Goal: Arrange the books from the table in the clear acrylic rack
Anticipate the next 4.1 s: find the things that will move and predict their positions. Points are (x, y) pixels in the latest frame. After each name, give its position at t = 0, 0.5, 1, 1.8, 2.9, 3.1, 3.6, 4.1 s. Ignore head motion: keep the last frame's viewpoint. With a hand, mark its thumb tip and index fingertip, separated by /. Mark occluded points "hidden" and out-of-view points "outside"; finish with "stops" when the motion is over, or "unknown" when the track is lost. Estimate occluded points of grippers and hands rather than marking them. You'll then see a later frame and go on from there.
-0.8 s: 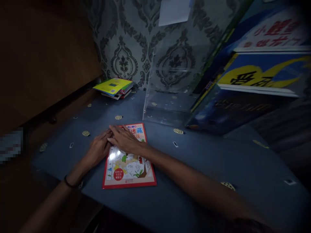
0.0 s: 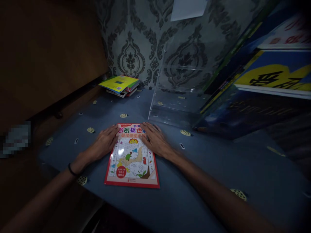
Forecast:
left hand: (118, 136)/(120, 128) (119, 134)/(124, 127) (143, 142)/(152, 139) (140, 173)/(155, 180) (117, 176)/(131, 171) (117, 176)/(129, 171) (117, 176)/(126, 170) (116, 166)/(123, 155)
right hand: (140, 135)/(138, 126) (147, 136)/(144, 127) (153, 130)/(148, 121) (149, 134)/(146, 125) (147, 143)/(142, 136) (142, 161)/(134, 153) (125, 153)/(115, 148) (141, 154)/(137, 143)

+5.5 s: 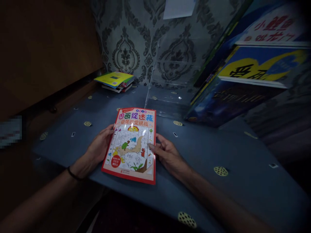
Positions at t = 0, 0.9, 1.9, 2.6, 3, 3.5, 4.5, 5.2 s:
red-bordered children's picture book: (132, 144) (131, 145) (131, 146) (135, 143) (134, 143) (146, 125) (138, 161) (137, 158)
left hand: (117, 131)/(119, 125) (120, 123)/(118, 118) (123, 129)/(124, 121) (118, 125)/(119, 121) (119, 122)/(121, 119) (117, 119)/(125, 120) (115, 163)/(121, 168) (109, 162)/(121, 158)
right hand: (148, 144)/(145, 136) (145, 149)/(140, 138) (147, 146)/(142, 136) (151, 145)/(146, 137) (150, 147)/(144, 140) (166, 135)/(163, 131) (129, 145)/(119, 137) (155, 139)/(152, 130)

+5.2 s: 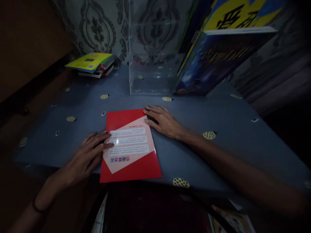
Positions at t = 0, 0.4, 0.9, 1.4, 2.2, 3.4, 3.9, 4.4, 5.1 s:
left hand: (100, 153)/(112, 146) (120, 141)/(123, 126) (121, 183)/(140, 173) (121, 181)/(135, 173) (101, 182)/(115, 171) (101, 175)/(109, 159) (100, 167)/(110, 158) (101, 167)/(110, 157) (109, 171)/(114, 154)
right hand: (144, 121)/(141, 112) (143, 123)/(141, 112) (144, 126)/(139, 121) (143, 169)/(129, 168) (141, 178)/(131, 176) (137, 183)/(129, 170) (108, 144)/(101, 139) (126, 116)/(122, 109) (142, 196)/(128, 175)

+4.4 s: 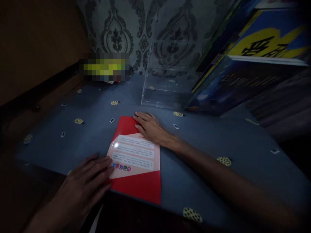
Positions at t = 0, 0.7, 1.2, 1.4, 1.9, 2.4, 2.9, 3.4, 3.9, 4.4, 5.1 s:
red-bordered children's picture book: (136, 155) (136, 154) (134, 167) (130, 182) (133, 133) (137, 111) (135, 114) (133, 125) (137, 139) (139, 137) (142, 141)
left hand: (106, 181)/(116, 170) (113, 186)/(121, 167) (100, 195)/(119, 184) (91, 218)/(108, 193) (79, 130)/(91, 118) (112, 107)/(122, 106) (110, 106)/(120, 107) (115, 111)/(111, 106) (124, 127)/(121, 120) (158, 156)/(162, 135) (149, 137)/(149, 127)
right hand: (136, 126)/(132, 117) (149, 226)/(134, 195) (153, 225)/(132, 212) (160, 214)/(138, 201) (162, 148)/(153, 147) (156, 126)/(151, 128) (155, 129)/(149, 130) (153, 137)/(144, 138) (155, 129)/(151, 126) (161, 124)/(153, 124) (160, 132)/(152, 125)

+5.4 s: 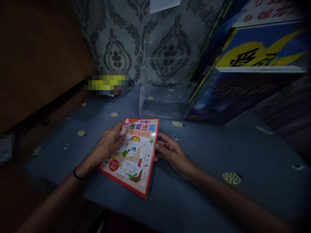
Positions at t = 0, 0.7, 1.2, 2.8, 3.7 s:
red-bordered children's picture book: (132, 154) (133, 152) (137, 157) (146, 135) (148, 138)
left hand: (127, 133)/(128, 124) (124, 124)/(126, 124) (138, 141)/(137, 131) (119, 123)/(118, 113) (124, 134)/(131, 119)
right hand: (152, 144)/(148, 137) (155, 143)/(151, 139) (157, 140)/(152, 137) (179, 134)/(168, 126) (179, 135)/(167, 131)

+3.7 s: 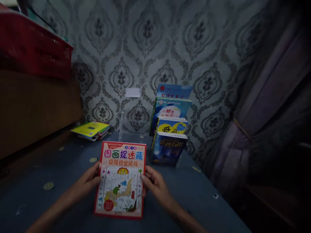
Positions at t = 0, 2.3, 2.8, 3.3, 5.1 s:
red-bordered children's picture book: (121, 179) (141, 88) (139, 94) (140, 93) (140, 102)
left hand: (104, 177)/(110, 164) (126, 95)/(128, 89) (126, 99)/(127, 94) (126, 99)/(128, 93) (132, 103)/(131, 101)

